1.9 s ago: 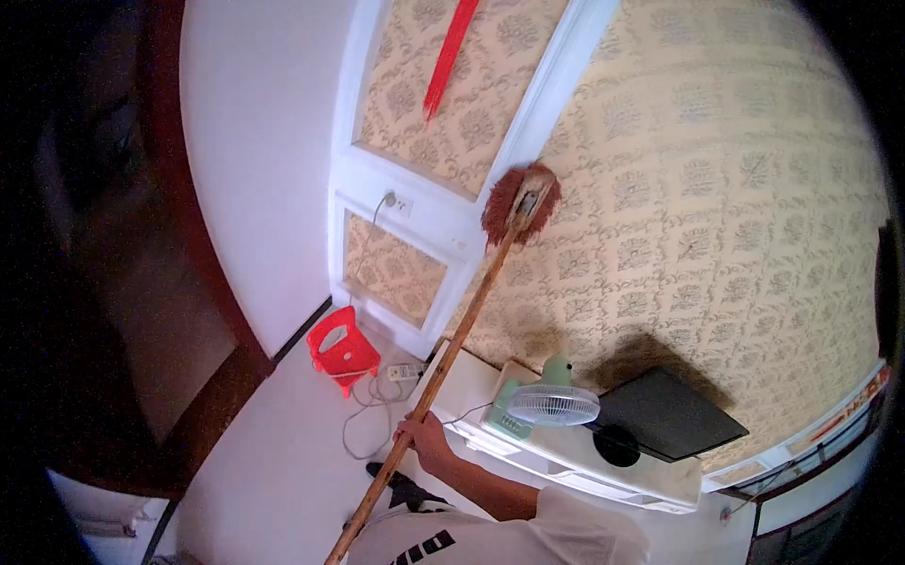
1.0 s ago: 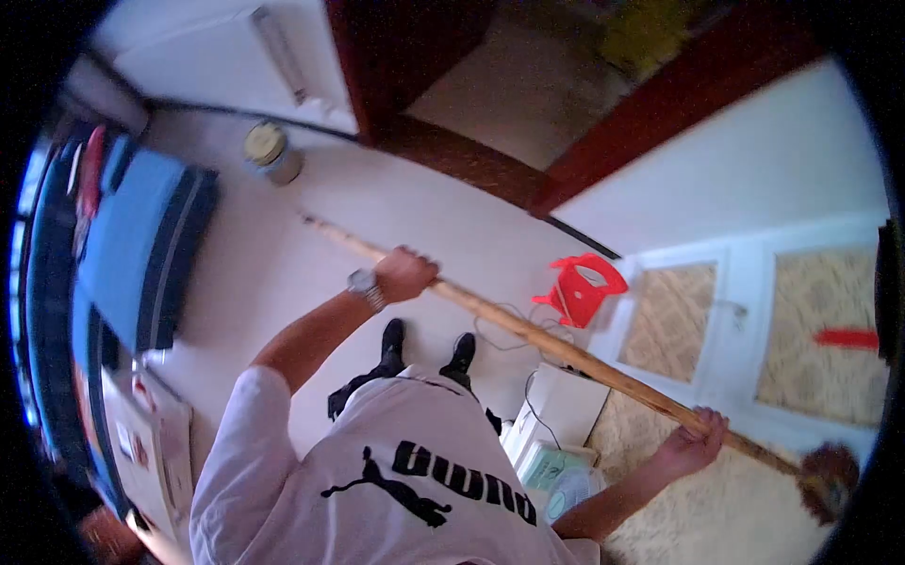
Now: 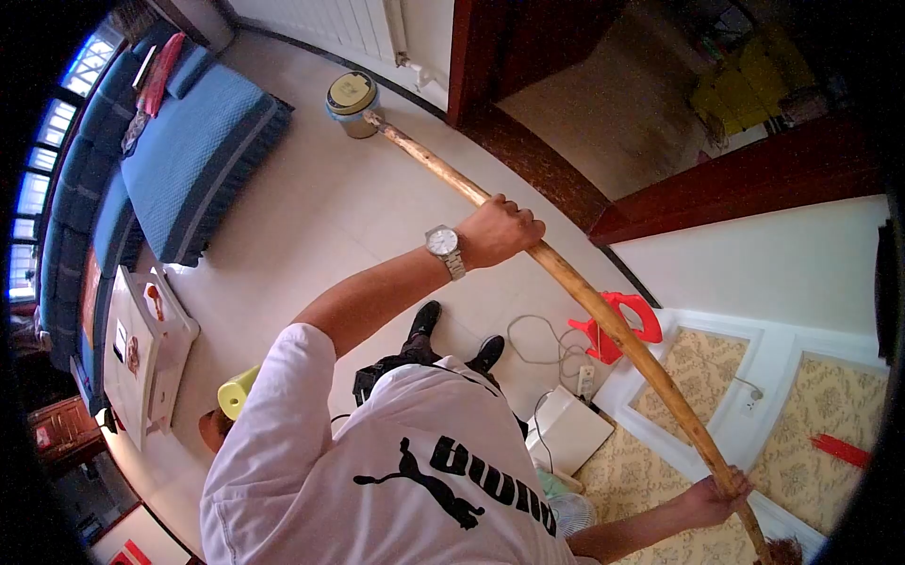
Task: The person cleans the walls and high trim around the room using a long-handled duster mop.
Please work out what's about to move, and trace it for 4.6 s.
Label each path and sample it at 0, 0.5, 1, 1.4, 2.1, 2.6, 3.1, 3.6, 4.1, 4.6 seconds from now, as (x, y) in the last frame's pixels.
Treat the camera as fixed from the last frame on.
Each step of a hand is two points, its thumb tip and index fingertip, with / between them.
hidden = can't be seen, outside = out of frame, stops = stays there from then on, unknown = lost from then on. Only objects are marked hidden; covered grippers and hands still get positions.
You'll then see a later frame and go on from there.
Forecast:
long wooden-handled duster mop: (619, 331) (609, 388) (593, 406) (598, 408) (574, 348) (653, 314) (658, 275) (650, 249) (681, 255) (685, 254)
small red plastic chair: (617, 326) (617, 326) (617, 326) (617, 326) (617, 326) (617, 326) (617, 326) (617, 326) (617, 326) (723, 337)
left hand: (525, 237)/(524, 232) (471, 261)/(466, 257) (422, 254)/(420, 254) (423, 264)/(419, 263) (393, 194)/(390, 187) (600, 148)/(603, 145) (598, 45)/(593, 41) (516, 43)/(508, 19) (584, 139)/(565, 110) (620, 121)/(617, 73)
right hand: (740, 498)/(747, 485) (684, 452)/(681, 454) (632, 419)/(628, 423) (648, 429)/(644, 432) (614, 359)/(608, 365) (644, 328)/(643, 331) (646, 298)/(645, 300) (644, 260)/(642, 258) (677, 262)/(674, 260) (671, 251)/(666, 252)

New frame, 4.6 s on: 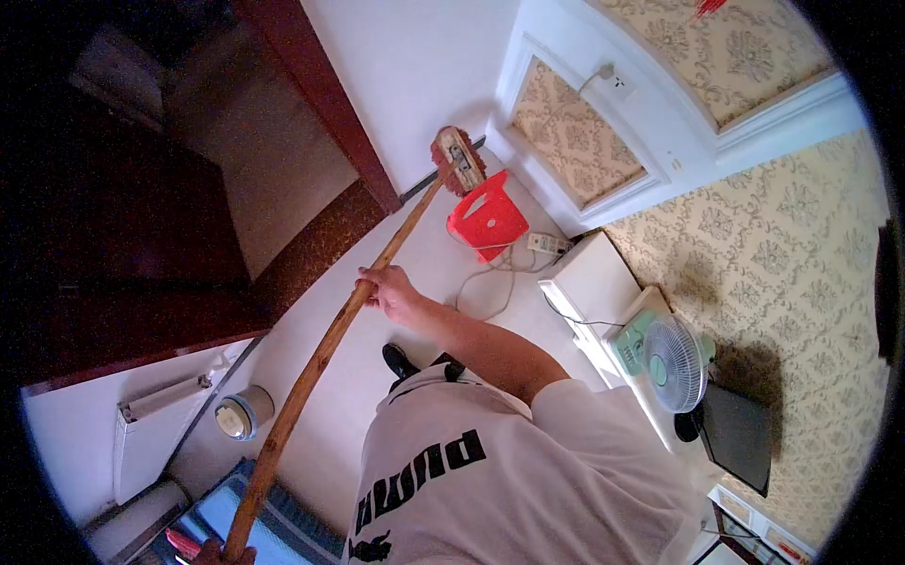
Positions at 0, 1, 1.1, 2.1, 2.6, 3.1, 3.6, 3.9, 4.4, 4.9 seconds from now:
long wooden-handled duster mop: (349, 311) (342, 347) (346, 343) (308, 337) (295, 368) (368, 328) (407, 352) (424, 355) (351, 375) (297, 354)
small red plastic chair: (486, 219) (481, 244) stops
left hand: (245, 546)/(221, 555) (155, 486)/(136, 493) (149, 476)/(138, 480) unknown
right hand: (361, 272)/(364, 276) (368, 322)/(365, 326) (388, 306)/(386, 309) (338, 282)/(335, 290) (319, 351)/(317, 356) (419, 300)/(420, 302) (451, 320)/(445, 330) (473, 322)/(466, 337) (374, 348)/(373, 359) (325, 314)/(324, 318)

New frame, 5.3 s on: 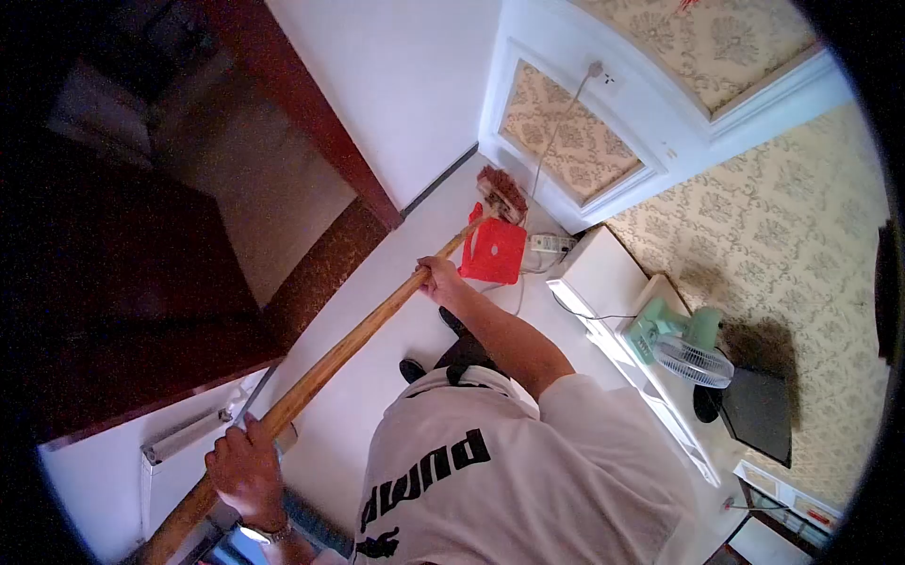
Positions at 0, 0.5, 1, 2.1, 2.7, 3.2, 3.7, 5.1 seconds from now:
long wooden-handled duster mop: (389, 307) (395, 277) (396, 264) (365, 261) (396, 293) (394, 307) (375, 267) (387, 278)
small red plastic chair: (492, 250) (488, 255) (479, 266) stops
left hand: (246, 427)/(243, 425) (222, 377)/(219, 380) (234, 435)/(219, 438) (213, 445)/(208, 447) (222, 448)/(216, 448) (229, 445)/(222, 444) (212, 440)/(208, 443) (216, 434)/(210, 436)
right hand: (420, 257)/(421, 261) (416, 255)/(417, 260) (417, 238)/(418, 238) (384, 231)/(383, 235) (416, 265)/(420, 269) (424, 274)/(425, 278) (399, 238)/(402, 242) (412, 252)/(414, 253)

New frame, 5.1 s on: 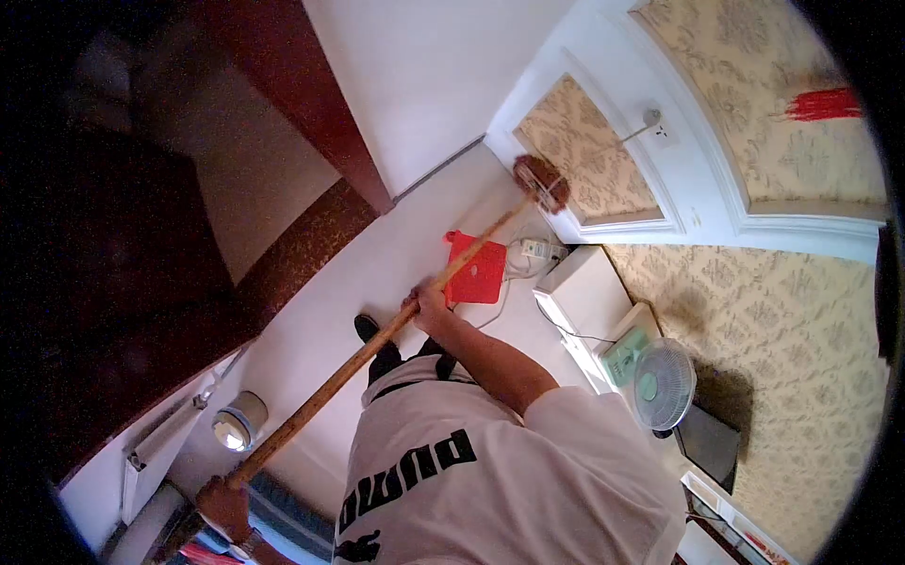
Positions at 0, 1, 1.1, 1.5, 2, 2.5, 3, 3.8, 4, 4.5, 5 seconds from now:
long wooden-handled duster mop: (392, 328) (450, 379) (456, 401) (474, 453) (471, 426) (474, 427) (463, 426) (461, 424) (457, 428) (461, 449) (461, 413)
left hand: (228, 486)/(223, 491) outside outside outside outside outside outside outside outside outside outside
right hand: (415, 287)/(417, 288) (470, 302)/(470, 311) (474, 313)/(476, 319) (489, 354)/(492, 357) (476, 328)/(483, 332) (485, 334)/(490, 336) (470, 320)/(477, 322) (469, 326)/(471, 328) (468, 330)/(471, 334) (486, 362)/(488, 367) (475, 317)/(479, 318)

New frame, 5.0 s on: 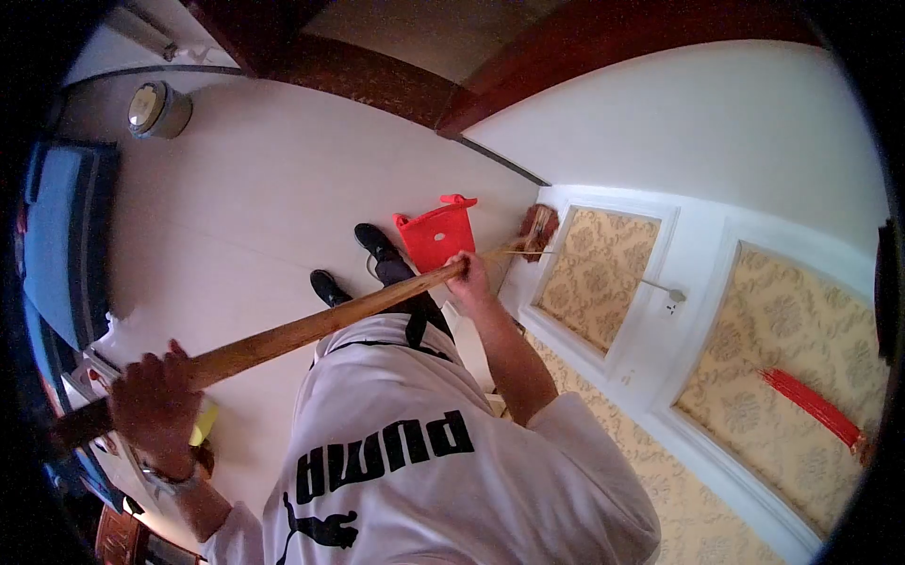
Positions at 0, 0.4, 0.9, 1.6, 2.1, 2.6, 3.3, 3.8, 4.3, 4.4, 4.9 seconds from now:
long wooden-handled duster mop: (414, 287) (434, 259) (426, 243) (397, 274) (376, 294) (371, 310) (368, 318) (372, 310) (364, 322) (361, 324) (369, 315)
left hand: (167, 347)/(165, 367) (280, 307)/(274, 316) (184, 287)/(178, 319) (145, 351)/(145, 366) (138, 392)/(135, 395) (176, 401)/(173, 400) (174, 414)/(171, 416) (171, 410)/(168, 413) (163, 406)/(162, 409) (155, 412)/(154, 416) (187, 411)/(186, 412)
right hand: (463, 252)/(465, 256) (484, 221)/(487, 227) (468, 218)/(465, 216) (447, 236)/(442, 242) (429, 244)/(422, 265) (407, 273)/(402, 282) (406, 275)/(403, 293) (403, 272)/(402, 284) (400, 281)/(399, 295) (396, 285)/(395, 301) (403, 275)/(402, 290)

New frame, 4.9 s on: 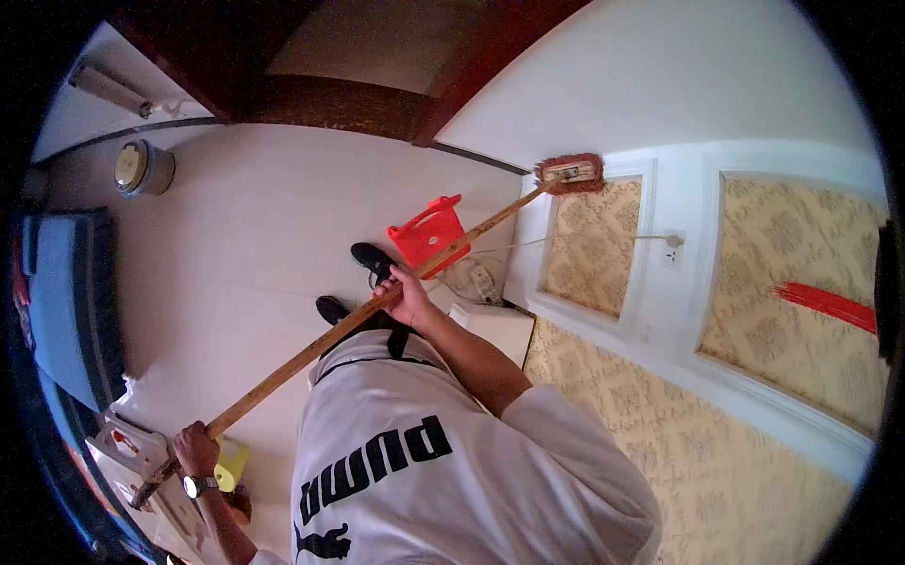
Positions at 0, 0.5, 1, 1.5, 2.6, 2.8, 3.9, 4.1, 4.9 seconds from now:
long wooden-handled duster mop: (368, 309) (363, 320) (366, 316) (376, 308) (375, 293) (378, 288) (362, 306) (342, 310) (329, 317)
left hand: (203, 433)/(202, 435) (192, 435)/(192, 437) (184, 432)/(184, 434) (201, 429)/(199, 428) (182, 432)/(180, 433) (192, 428)/(191, 429) (207, 454)/(202, 453) (197, 474)/(195, 474) (163, 477)/(160, 478)
right hand: (395, 266)/(396, 281) (381, 282)/(384, 293) (372, 283)/(372, 296) (404, 269)/(402, 281) (403, 258)/(403, 261) (418, 244)/(419, 247) (383, 269)/(385, 272) (351, 277)/(352, 283) (342, 284)/(344, 297)

